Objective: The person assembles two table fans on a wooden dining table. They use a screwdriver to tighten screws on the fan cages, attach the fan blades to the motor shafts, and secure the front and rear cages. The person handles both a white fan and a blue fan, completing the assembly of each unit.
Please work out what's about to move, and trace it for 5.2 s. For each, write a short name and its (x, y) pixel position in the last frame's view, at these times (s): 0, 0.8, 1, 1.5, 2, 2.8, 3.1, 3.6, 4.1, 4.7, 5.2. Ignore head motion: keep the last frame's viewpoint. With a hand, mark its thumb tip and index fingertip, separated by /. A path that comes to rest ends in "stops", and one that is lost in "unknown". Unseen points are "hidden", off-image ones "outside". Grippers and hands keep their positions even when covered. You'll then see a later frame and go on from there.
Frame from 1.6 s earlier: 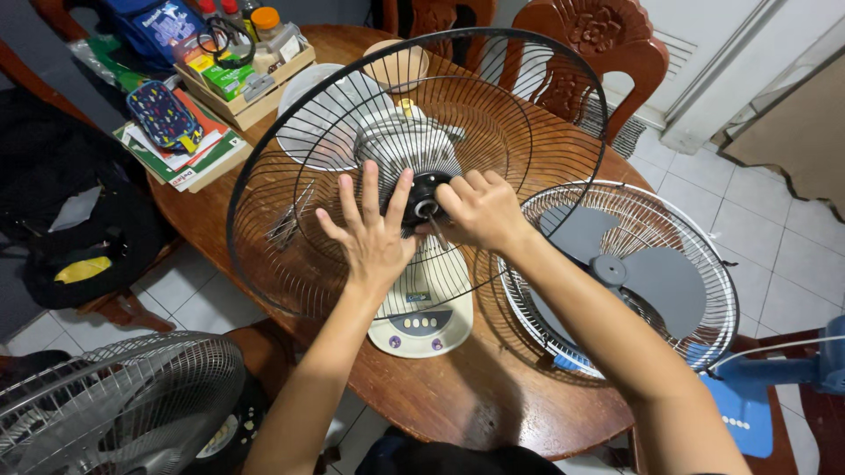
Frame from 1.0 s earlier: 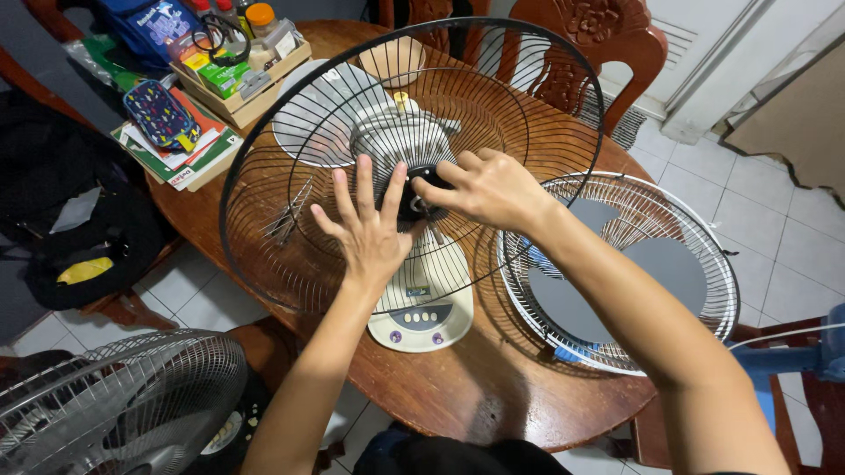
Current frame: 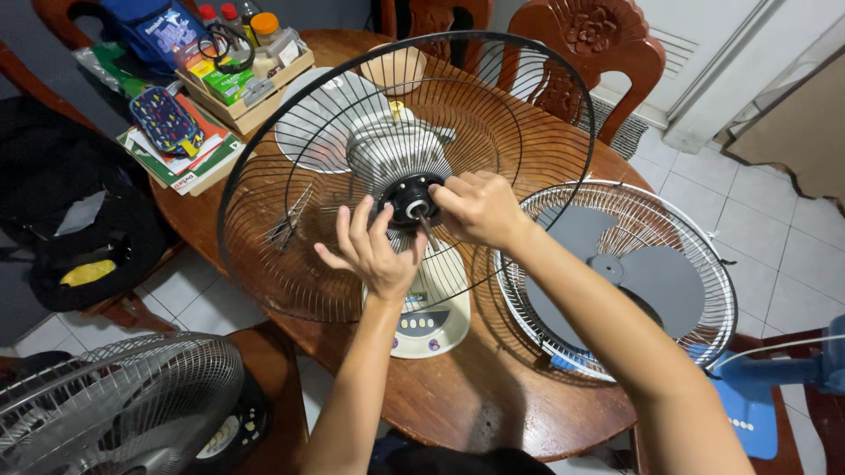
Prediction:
grey three-blade propeller: (606, 269) (606, 269) (606, 269) (606, 269) (606, 269) (617, 258) (675, 248) (525, 273) (448, 268) (437, 269) (425, 262)
black cage lock nut: (417, 205) (430, 203) (434, 201) (413, 202) stops
left hand: (421, 222)/(388, 210) (409, 207)/(411, 201) (411, 208)/(418, 199) (408, 205)/(426, 172) (532, 336)/(545, 316) (535, 329)/(537, 318) (481, 295)/(487, 283) (279, 263)/(206, 247) (268, 226)/(262, 199) (256, 221)/(259, 197) (251, 223)/(275, 211)
right hand: (446, 206)/(439, 193) (431, 225)/(440, 216) (431, 234)/(439, 218) (435, 240)/(437, 211) (584, 306)/(594, 293) (595, 271)/(620, 243) (657, 255)/(697, 227) (500, 291)/(560, 257) (428, 286)/(470, 247) (417, 296)/(457, 256) (407, 284)/(438, 252)

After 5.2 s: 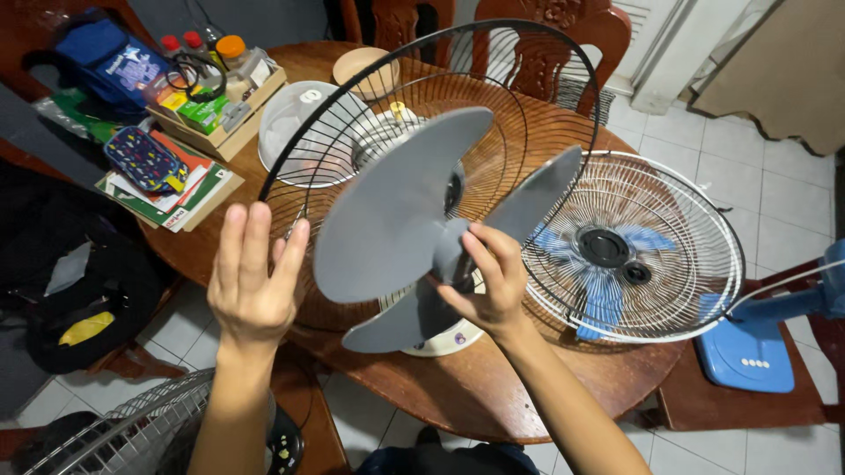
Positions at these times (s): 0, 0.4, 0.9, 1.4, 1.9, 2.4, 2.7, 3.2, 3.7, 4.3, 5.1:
grey three-blade propeller: (453, 251) (457, 243) (506, 247) (492, 241) (474, 234) (445, 221) stops
black blade cap: (636, 273) (636, 273) (636, 273) (636, 273) (636, 273) (636, 273) (636, 273) (640, 270) (595, 269) (500, 270) (459, 237)
left hand: (277, 239)/(300, 222) (260, 228)/(289, 206) (281, 234)/(308, 210) (281, 221)/(295, 200) (288, 210)/(277, 179) (281, 218)/(269, 188) (335, 270)/(331, 255) (497, 309)/(512, 309) (552, 288)/(567, 294) (463, 306)/(455, 293) (361, 315)/(368, 318)
right hand: (437, 276)/(468, 238) (443, 272)/(483, 231) (479, 275)/(489, 251) (464, 262)/(483, 235) (460, 261)/(496, 221) (432, 245)/(465, 198) (528, 270)/(548, 243) (633, 288)/(625, 263) (589, 298)/(603, 250) (491, 290)/(514, 252) (454, 256)/(476, 225)

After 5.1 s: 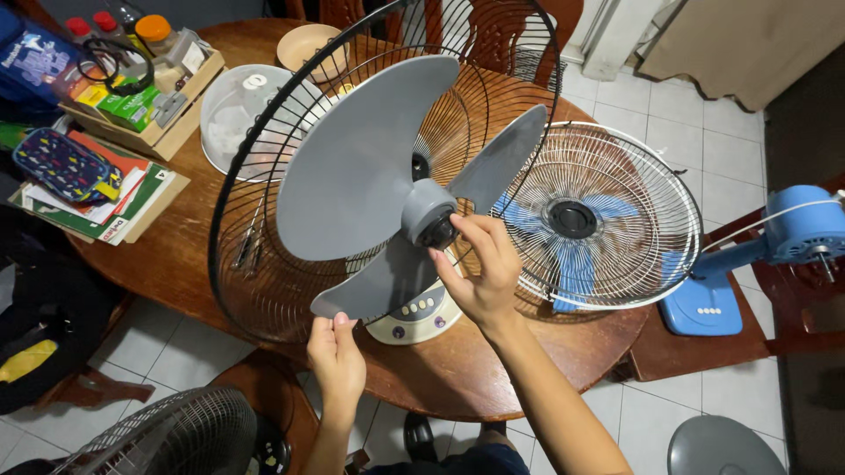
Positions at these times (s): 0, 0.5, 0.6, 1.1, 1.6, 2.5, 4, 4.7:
left hand: (342, 316)/(350, 318) (342, 315)/(348, 309) (342, 315)/(348, 308) (341, 316)/(349, 312) (340, 316)/(349, 316) (341, 316)/(348, 318) (353, 287)/(357, 260) (351, 287)/(357, 262)
right hand: (436, 250)/(457, 216) (431, 252)/(470, 210) (433, 250)/(469, 214) (427, 241)/(457, 225) (427, 254)/(462, 222) (428, 252)/(460, 217) (427, 242)/(458, 212) (425, 234)/(454, 215)

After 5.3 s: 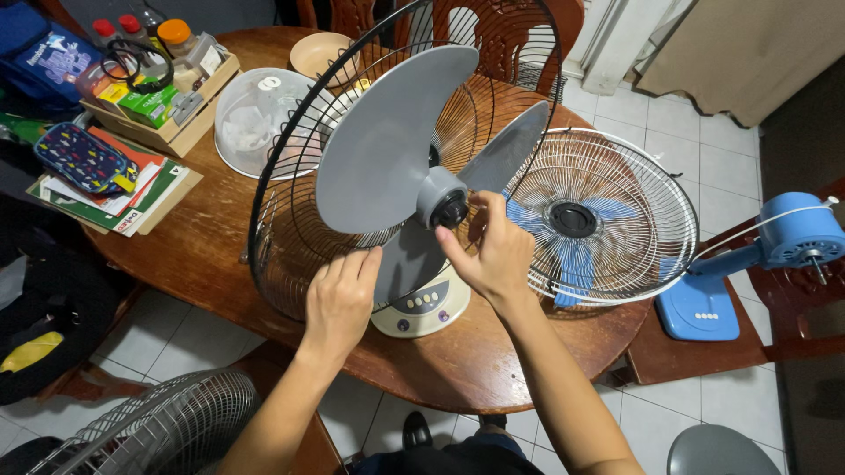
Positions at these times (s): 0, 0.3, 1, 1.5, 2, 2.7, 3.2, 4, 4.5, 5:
white table fan with black rear cage: (415, 170) (415, 170) (415, 170) (415, 170) (415, 170) (424, 176) (434, 179) (420, 180) stops
black front fan cage: (574, 218) (574, 218) (574, 218) (574, 218) (574, 218) (574, 218) (574, 218) (630, 210) (619, 214) (646, 220)
left hand: (368, 268)/(374, 247) (368, 268)/(374, 247) (366, 266)/(374, 246) (366, 268)/(374, 247) (372, 264)/(375, 250) (363, 266)/(374, 249) (374, 261)/(375, 255) (587, 290)/(588, 277) (610, 302)/(611, 290) (646, 293)/(646, 291)
right hand: (441, 229)/(474, 204) (442, 229)/(472, 201) (441, 227)/(467, 203) (440, 222)/(465, 214) (446, 218)/(468, 228) (443, 242)/(479, 227) (452, 241)/(490, 223) (657, 303)/(664, 289) (661, 300)/(658, 286) (685, 291)/(702, 270)

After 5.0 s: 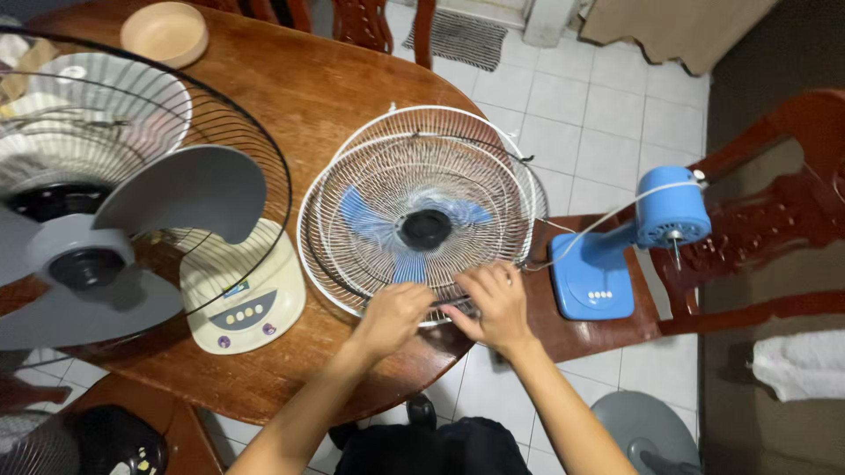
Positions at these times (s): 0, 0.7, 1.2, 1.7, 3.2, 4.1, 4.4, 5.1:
white table fan with black rear cage: (86, 211) (86, 211) (86, 211) (86, 211) (86, 211) (104, 223) (94, 225) (75, 228)
black front fan cage: (425, 227) (487, 162) (234, 241) (144, 233) (163, 239) (154, 237) (137, 244) (93, 251)
left hand: (428, 306)/(429, 304) (312, 296)/(286, 262) (65, 424)/(109, 395) outside outside/(12, 396) outside outside outside
right hand: (449, 308)/(462, 285) (567, 131)/(595, 138) (432, 191)/(410, 206) (336, 180)/(326, 203) (340, 175)/(325, 201) (331, 163)/(328, 157) (317, 148)/(310, 141) (282, 114)/(268, 105)

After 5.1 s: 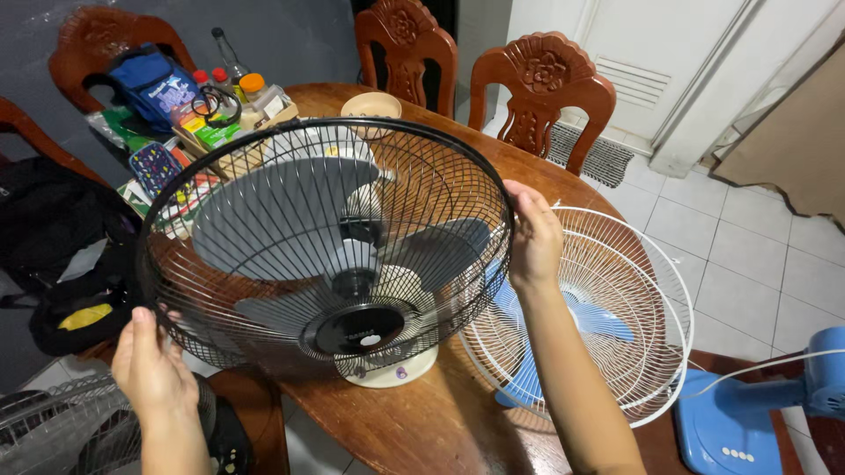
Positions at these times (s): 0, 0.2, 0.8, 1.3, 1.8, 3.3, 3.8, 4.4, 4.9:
white table fan with black rear cage: (359, 248) (357, 250) (359, 254) (368, 247) (372, 248) (349, 235) (362, 222) (370, 224) (376, 222)
black front fan cage: (337, 264) (336, 265) (346, 266) (361, 259) (366, 255) (334, 249) (341, 238) (348, 239) (358, 235)
left hand: (138, 314)/(153, 312) (139, 305)/(147, 312) (144, 302)/(155, 304) (137, 302)/(159, 298) (156, 297)/(170, 285) (491, 232)/(479, 162) (505, 228)/(492, 160) (505, 188)/(494, 182) (501, 185)/(491, 184)
right hand: (525, 196)/(511, 186) (516, 192)/(507, 185) (511, 190)/(510, 194) (525, 185)/(526, 195) (527, 188)/(531, 199) (511, 219)/(511, 218) (507, 225)/(506, 214) (509, 221)/(517, 203) (519, 221)/(516, 178)

